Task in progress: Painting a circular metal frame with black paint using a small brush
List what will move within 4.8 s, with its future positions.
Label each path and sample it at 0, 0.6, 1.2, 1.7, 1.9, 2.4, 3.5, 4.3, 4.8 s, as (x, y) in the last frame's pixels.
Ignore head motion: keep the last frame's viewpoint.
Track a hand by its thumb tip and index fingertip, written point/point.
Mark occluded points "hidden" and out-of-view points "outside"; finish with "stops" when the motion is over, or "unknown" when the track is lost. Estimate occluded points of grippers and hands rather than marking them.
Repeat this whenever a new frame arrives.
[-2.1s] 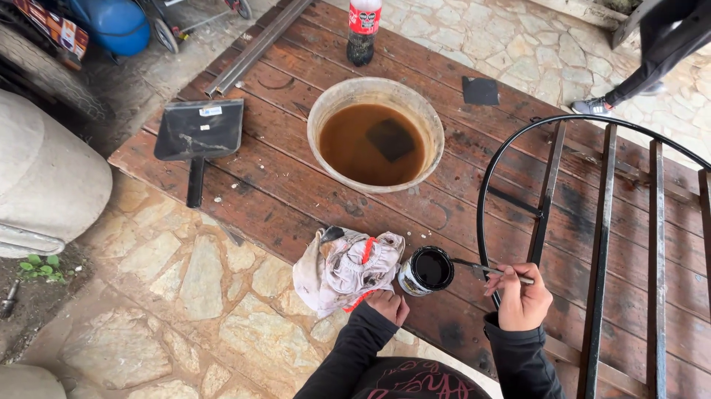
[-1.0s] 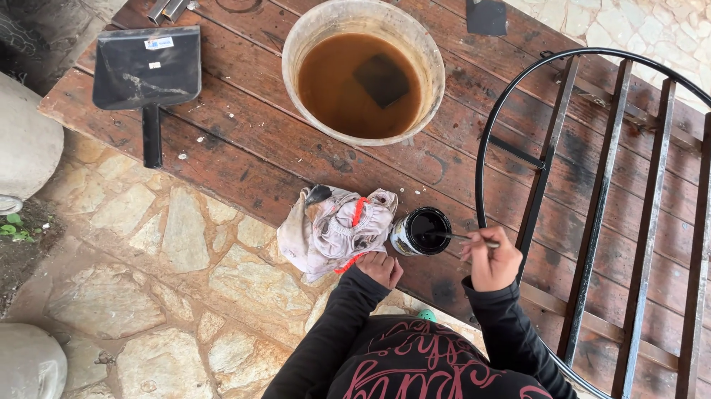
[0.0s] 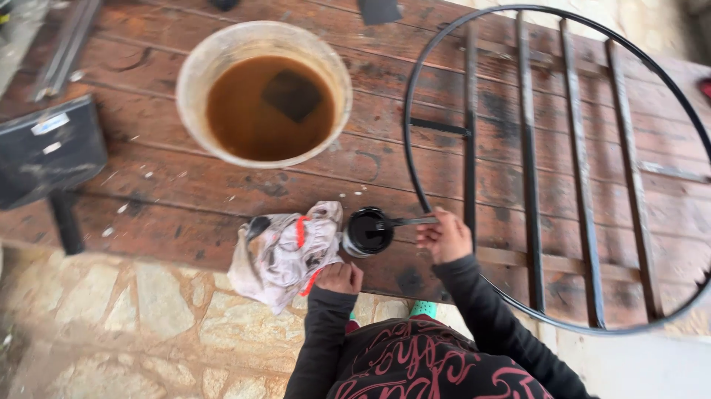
small paintbrush: (409, 222) (575, 229) (644, 214) (626, 194) (626, 236) (620, 180) (622, 228) (621, 219) (620, 204)
left hand: (350, 267)/(347, 278) (348, 256)/(350, 273) (319, 268)/(319, 272) (316, 276)/(317, 284) (307, 275)/(312, 284) (310, 273)/(315, 282) (312, 266)/(319, 276) stops
right hand: (435, 210)/(428, 217) (608, 234)/(596, 232) (651, 205)/(656, 212) (633, 185)/(636, 192) (629, 230)/(631, 232) (631, 171)/(629, 177) (627, 224)/(631, 230) (643, 213)/(630, 216) (623, 197)/(619, 198)

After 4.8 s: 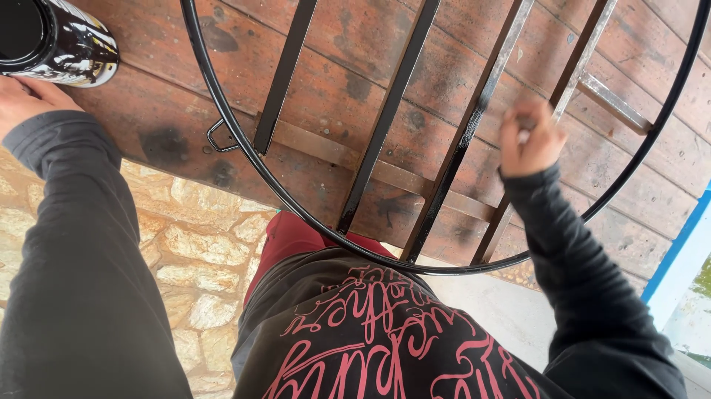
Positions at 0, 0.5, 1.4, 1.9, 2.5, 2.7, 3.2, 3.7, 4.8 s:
small paintbrush: (509, 120) (544, 43) (500, 125) (540, 33) (482, 164) (530, 84) (528, 85) (458, 150) outside
left hand: (14, 72)/(32, 100) (13, 71)/(29, 102) (17, 74)/(36, 99) (15, 68)/(35, 91) (16, 65)/(35, 96) (19, 65)/(35, 89) (17, 62)/(33, 80) (42, 69)/(52, 87) (41, 80)/(41, 99)
right hand: (519, 110)/(513, 110) (567, 26)/(556, 33) (508, 118)/(506, 123) (556, 24)/(550, 28) (498, 153)/(489, 157) (549, 76)/(535, 77) (530, 77)/(528, 78) (485, 140)/(479, 153) outside

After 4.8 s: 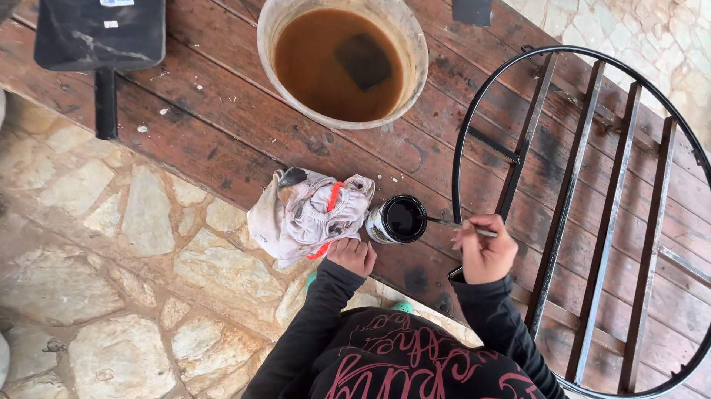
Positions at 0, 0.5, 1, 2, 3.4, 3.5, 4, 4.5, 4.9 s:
small paintbrush: (459, 226) (434, 217) (457, 220) (441, 231) outside outside outside outside outside
right hand: (468, 221)/(468, 225) (445, 207)/(445, 214) (473, 210)/(471, 219) (457, 227)/(457, 230) outside outside outside outside outside/(710, 393)

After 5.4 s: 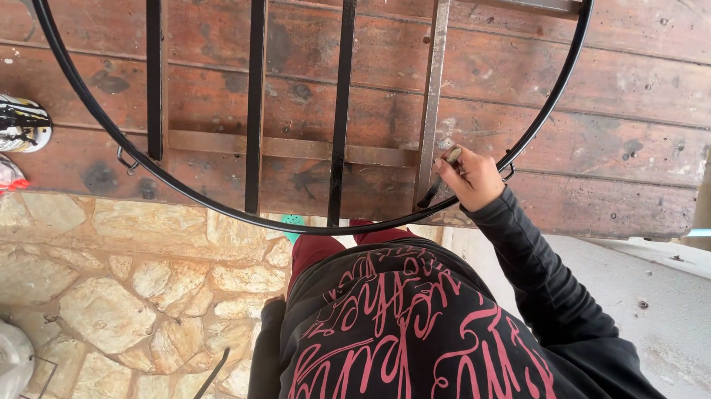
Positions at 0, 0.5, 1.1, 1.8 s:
small paintbrush: (440, 178) (426, 180) (421, 183) (423, 186)
left hand: (286, 287)/(285, 294) (288, 274)/(287, 279) (293, 275)/(288, 281) (295, 274)/(289, 279)
right hand: (444, 160)/(447, 169) (425, 164)/(434, 172) (417, 166)/(423, 172) (419, 172)/(425, 174)

